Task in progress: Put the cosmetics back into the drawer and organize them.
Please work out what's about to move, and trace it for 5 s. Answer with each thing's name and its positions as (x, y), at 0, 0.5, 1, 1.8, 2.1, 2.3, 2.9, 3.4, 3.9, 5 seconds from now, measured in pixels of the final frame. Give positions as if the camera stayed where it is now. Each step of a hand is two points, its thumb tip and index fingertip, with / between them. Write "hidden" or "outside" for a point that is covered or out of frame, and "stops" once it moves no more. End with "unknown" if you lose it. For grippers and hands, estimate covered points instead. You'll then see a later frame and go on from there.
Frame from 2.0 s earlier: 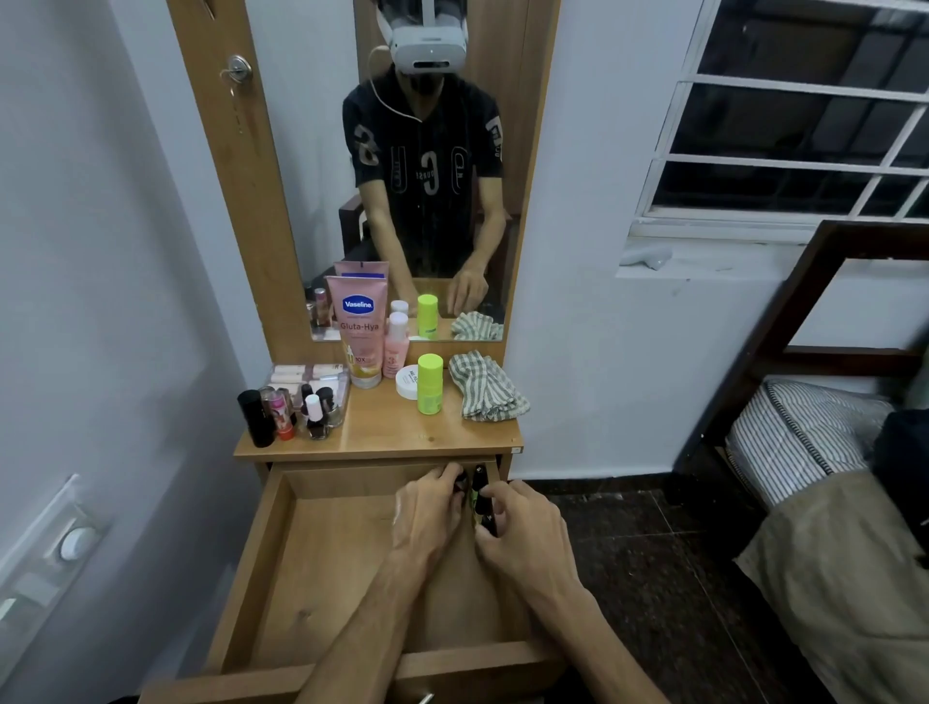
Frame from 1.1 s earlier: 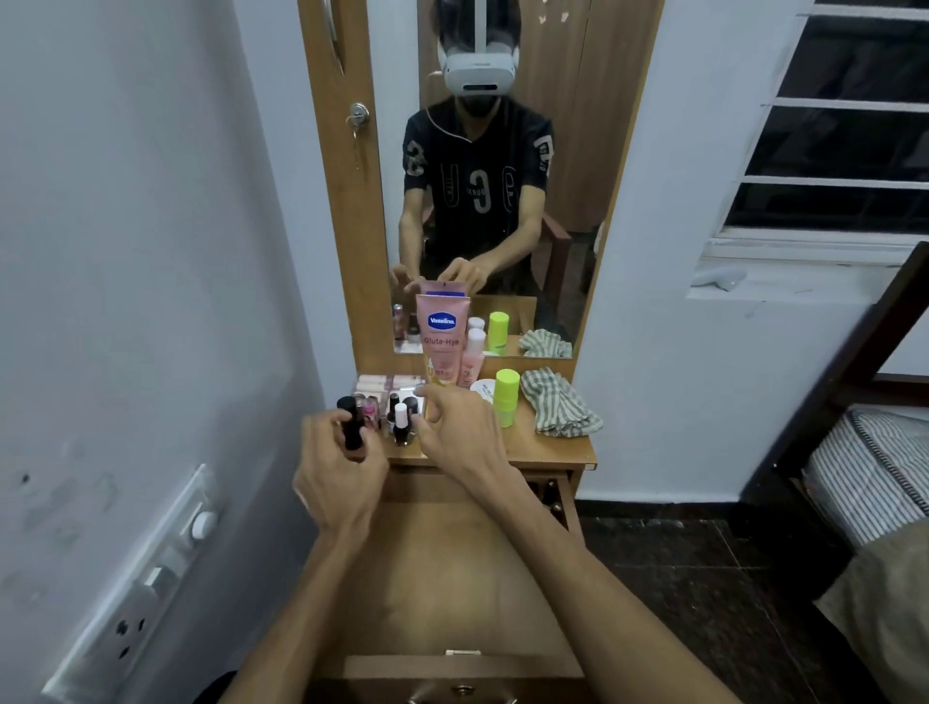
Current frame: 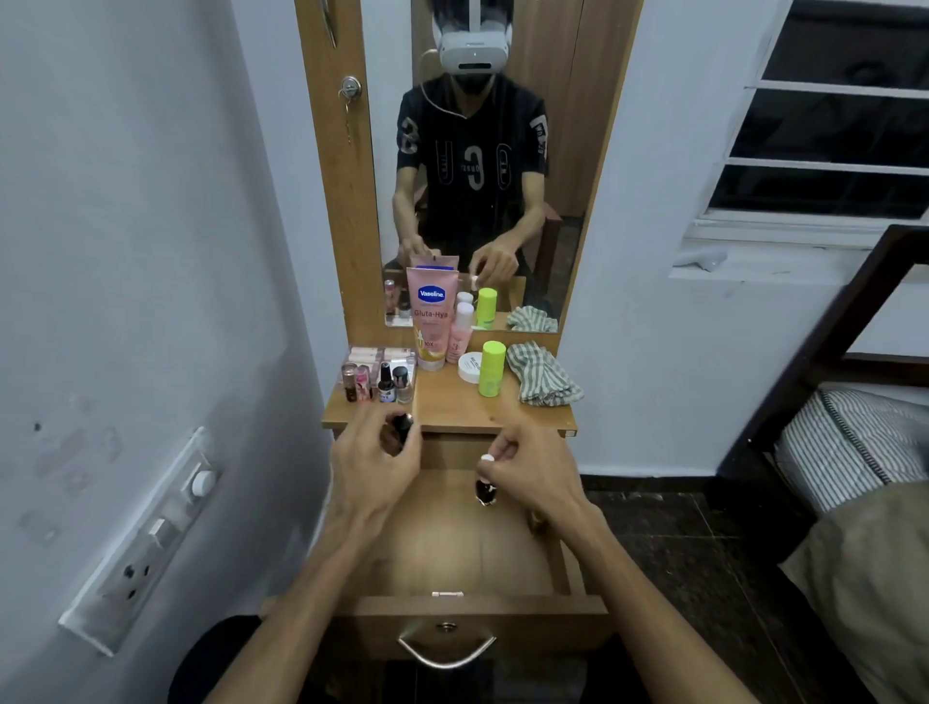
black cosmetic tube: (399, 430) (510, 502) (513, 471) (519, 470) stops
dark nail polish with white cap: (486, 482) (546, 529) (544, 526) (545, 526) (547, 526) hidden hidden hidden hidden (543, 521)
pink lip balm: (363, 383) (363, 383) (363, 383) (363, 383) (363, 383) (363, 383) (363, 383) (365, 389) (459, 454) (520, 484)
clear bottle with grey cap: (402, 383) (402, 383) (402, 383) (402, 383) (402, 383) (402, 383) (403, 384) (414, 385) (503, 480) (544, 543)
left hand: (412, 427)/(402, 417) (519, 493)/(513, 481) (527, 474)/(520, 457) (521, 481)/(527, 453) (524, 479)/(523, 449) (494, 458)/(495, 454) (373, 381)/(357, 368) (377, 382)/(367, 381) (470, 457)/(468, 451) (526, 493)/(528, 483)
right hand: (486, 466)/(494, 469) (537, 515)/(549, 519) (539, 512)/(544, 506) (543, 512)/(545, 506) (544, 519)/(546, 498) (522, 502)/(532, 488) (408, 381)/(409, 346) (413, 385)/(417, 383) (503, 474)/(508, 473) (547, 538)/(547, 525)

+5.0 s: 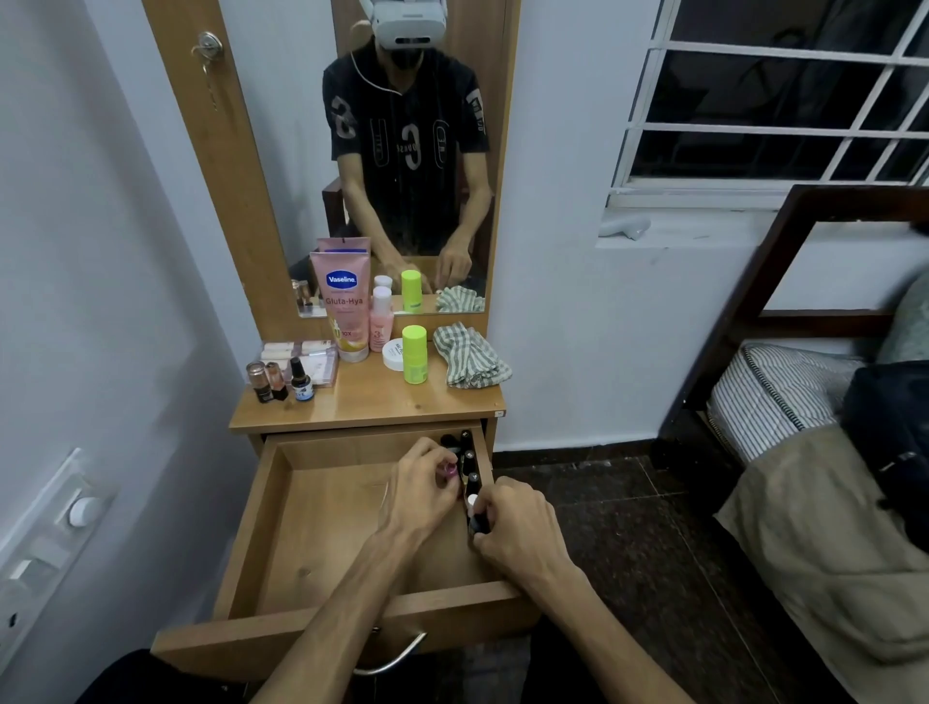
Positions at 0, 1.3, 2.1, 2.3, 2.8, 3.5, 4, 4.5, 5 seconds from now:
dark serum bottle with label: (300, 380) (300, 380) (300, 380) (300, 380) (298, 382) (345, 409) (441, 531) (476, 556) (476, 552)
brown bottle with metallic cap: (260, 382) (260, 382) (260, 382) (260, 382) (255, 377) (238, 403) (381, 489) (445, 522) (458, 525)
left hand: (456, 480)/(457, 469) (444, 477)/(450, 464) (310, 430)/(314, 424) (266, 403)/(266, 392) (263, 391)/(261, 363) (255, 400)/(249, 384) (396, 497)/(394, 486) (448, 536)/(458, 521) (461, 530)/(469, 516)
right hand: (476, 523)/(475, 510) (464, 525)/(459, 519) (460, 532)/(450, 522) (429, 501)/(424, 497) (290, 364)/(289, 336) (351, 398)/(346, 397) (444, 518)/(439, 512) (468, 543)/(469, 543) (472, 541)/(469, 532)

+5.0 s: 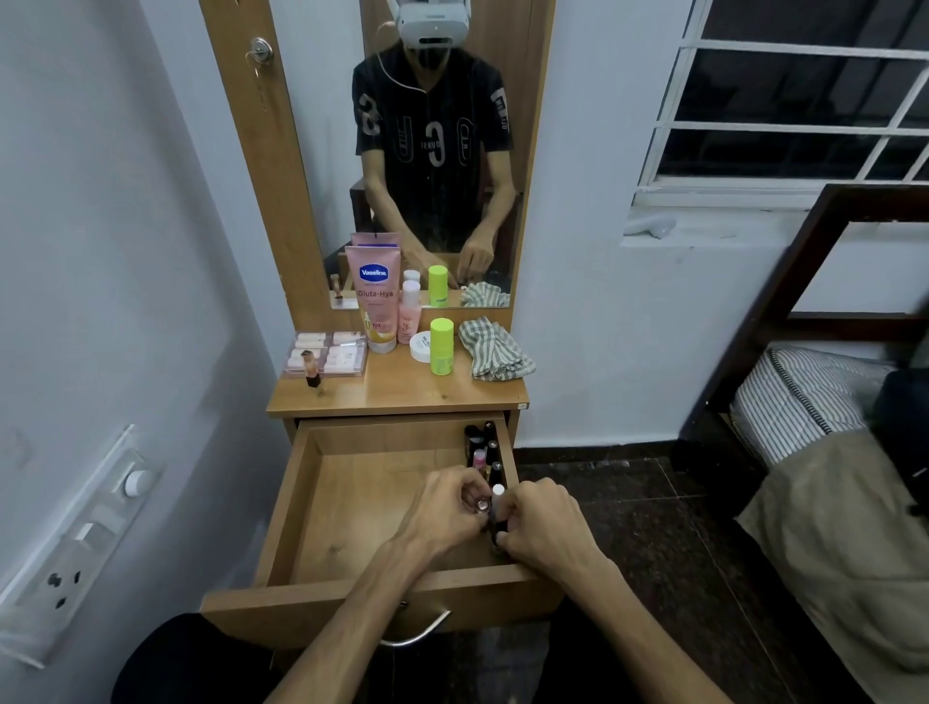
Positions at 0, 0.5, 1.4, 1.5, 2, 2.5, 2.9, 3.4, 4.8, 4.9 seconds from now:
small rose-gold lipstick: (311, 369) (311, 369) (306, 361) (310, 371) (332, 376) (450, 467) (465, 473) (473, 475) hidden hidden
lime green stick container: (441, 347) (441, 347) (441, 347) (441, 347) (441, 347) (441, 347) (441, 347) (441, 347) (459, 423) (463, 462)
left hand: (484, 516)/(492, 502) (463, 518)/(480, 488) (318, 358)/(311, 352) (321, 362)/(316, 359) (350, 373)/(345, 367) (463, 473)/(463, 462) (477, 486)/(472, 474) (484, 482)/(476, 474) (423, 451)/(424, 447) (425, 454)/(424, 451)
right hand: (495, 525)/(492, 517) (493, 531)/(490, 512) (410, 407)/(402, 395) (425, 410)/(416, 398) (466, 434)/(457, 424) (500, 462)/(492, 447) (499, 468)/(492, 452) (494, 471)/(487, 458) (459, 420)/(458, 397) (463, 458)/(462, 435)

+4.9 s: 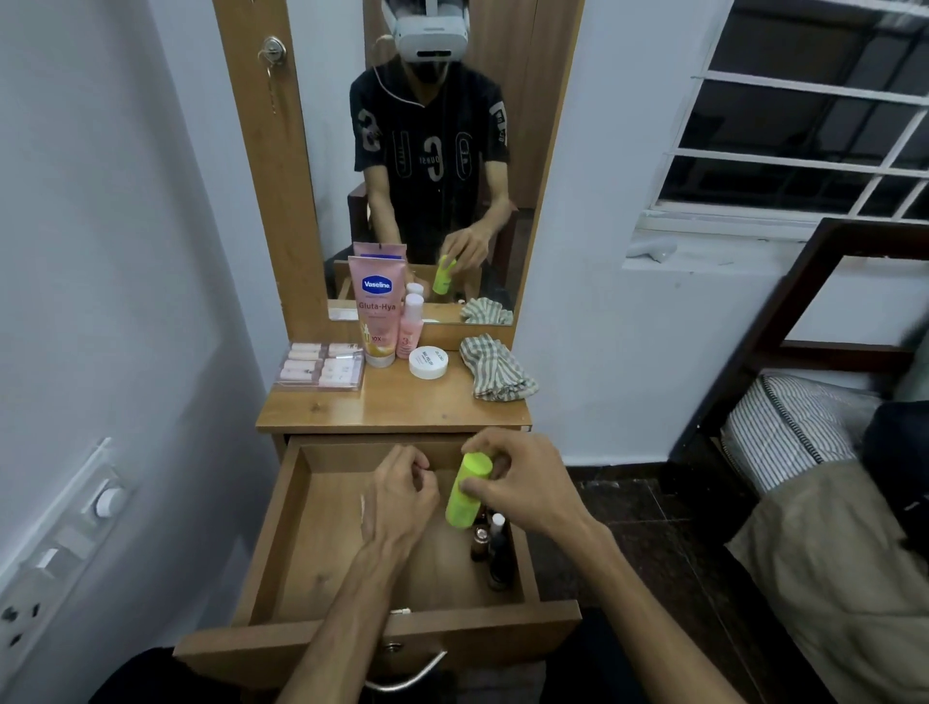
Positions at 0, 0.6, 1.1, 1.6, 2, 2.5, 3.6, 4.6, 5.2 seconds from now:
lime green stick container: (467, 489) (495, 580) stops
round white cream jar: (428, 361) (428, 361) (428, 361) (428, 361) (428, 361) (417, 354) (427, 516) (442, 499) (442, 499)
small pink bottle with white cap: (411, 327) (411, 327) (411, 327) (411, 327) (411, 327) (411, 327) (411, 327) (407, 329) (426, 351)
left hand: (424, 477)/(424, 474) (424, 485)/(429, 487) (424, 484)/(429, 487) (431, 478)/(434, 479) (397, 415)/(402, 412) (383, 394)/(387, 388) (402, 499)/(416, 498) (379, 283)/(377, 241) (369, 283)/(370, 273)
right hand: (469, 486)/(468, 460) (491, 585)/(494, 560) (481, 583)/(489, 551) (462, 525)/(472, 516) (435, 393)/(435, 379) (409, 359)/(426, 348) (432, 522)/(438, 499) (406, 305)/(410, 290) (428, 334)/(429, 316)

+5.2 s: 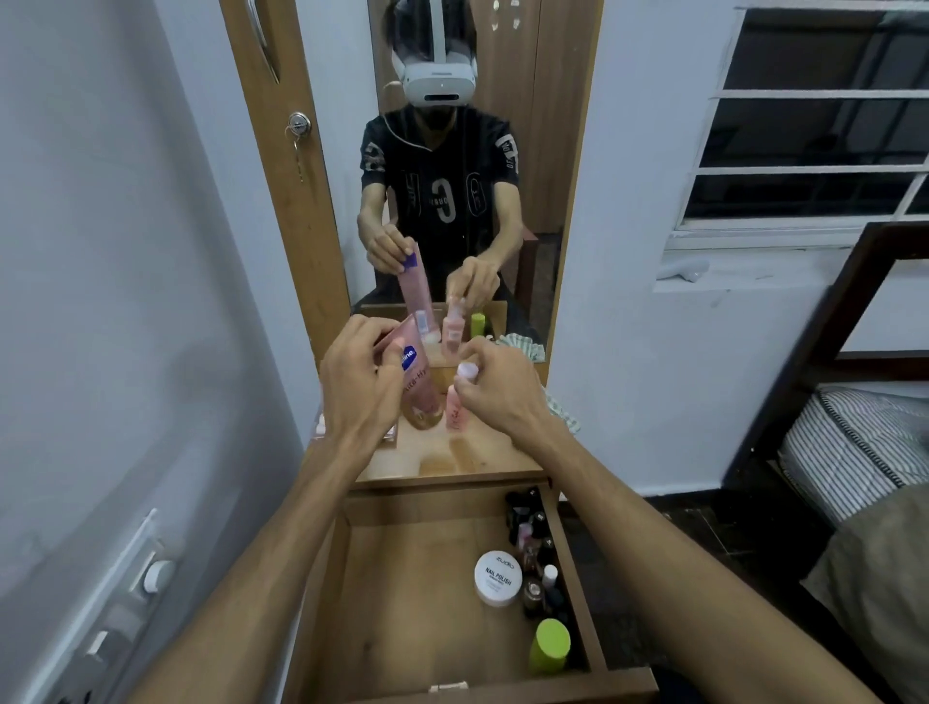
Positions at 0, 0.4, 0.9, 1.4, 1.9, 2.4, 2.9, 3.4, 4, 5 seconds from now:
pink Vaseline lotion tube: (414, 375) (427, 503) (446, 584) (460, 594) (455, 601) (459, 603) (457, 610) (447, 610) stops
small pink bottle with white cap: (460, 398) (480, 519) (499, 619) (506, 631) (503, 638) (502, 637) (505, 641) (506, 632) stops
clear box of press-on nails: (356, 427) (356, 427) (356, 427) (356, 427) (356, 427) (356, 427) (356, 427) (356, 427) (350, 416) (394, 566)
left hand: (400, 338)/(400, 326) (417, 429)/(426, 423) (438, 515)/(452, 513) (444, 540)/(445, 511) (431, 550)/(439, 517) (443, 552)/(448, 519) (446, 559)/(459, 530) (427, 517)/(439, 514) (328, 428)/(323, 415) (371, 569)/(362, 546)
right hand: (461, 381)/(460, 362) (471, 468)/(471, 461) (488, 565)/(484, 563) (483, 574)/(492, 568) (466, 590)/(479, 570) (457, 572)/(476, 553) (462, 563)/(475, 541) (439, 498)/(444, 505) (380, 427)/(380, 436) (430, 570)/(442, 528)

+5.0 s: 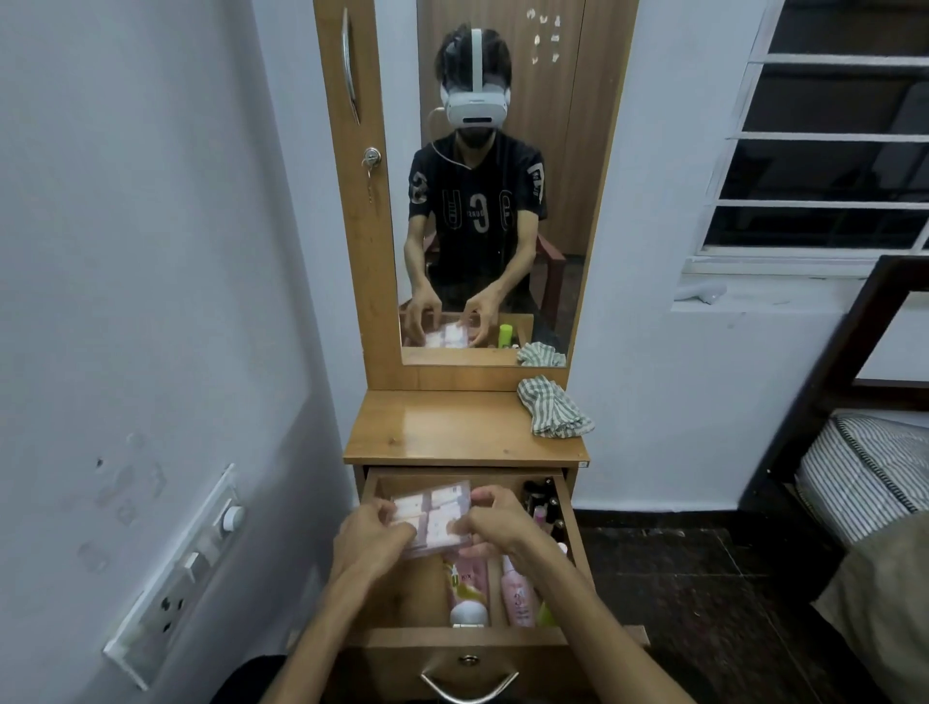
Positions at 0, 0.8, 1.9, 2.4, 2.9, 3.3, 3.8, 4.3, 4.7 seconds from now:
wooden drawer: (467, 569) (467, 569) (467, 569) (467, 569) (467, 569) (467, 569) (467, 571) (466, 561) (465, 532)
pink Vaseline lotion tube: (466, 581) (464, 576) (475, 506) (446, 570) (420, 605) (448, 603) stops
clear box of press-on nails: (428, 520) (421, 540) (426, 530) (435, 515) (445, 525) stops
left hand: (407, 526)/(399, 509) (427, 579)/(428, 517) (432, 561)/(425, 514) (420, 545)/(427, 509) (397, 549)/(411, 534) (408, 548)/(416, 544) (444, 605)/(437, 569) (441, 637)/(442, 509) (439, 551)/(444, 447)
right hand: (456, 532)/(467, 499) (450, 544)/(459, 545) (472, 516)/(480, 514) (476, 593)/(472, 557) (444, 608)/(426, 567) (463, 569)/(458, 551) (508, 634)/(506, 590) (514, 625)/(494, 530) (499, 530)/(487, 444)

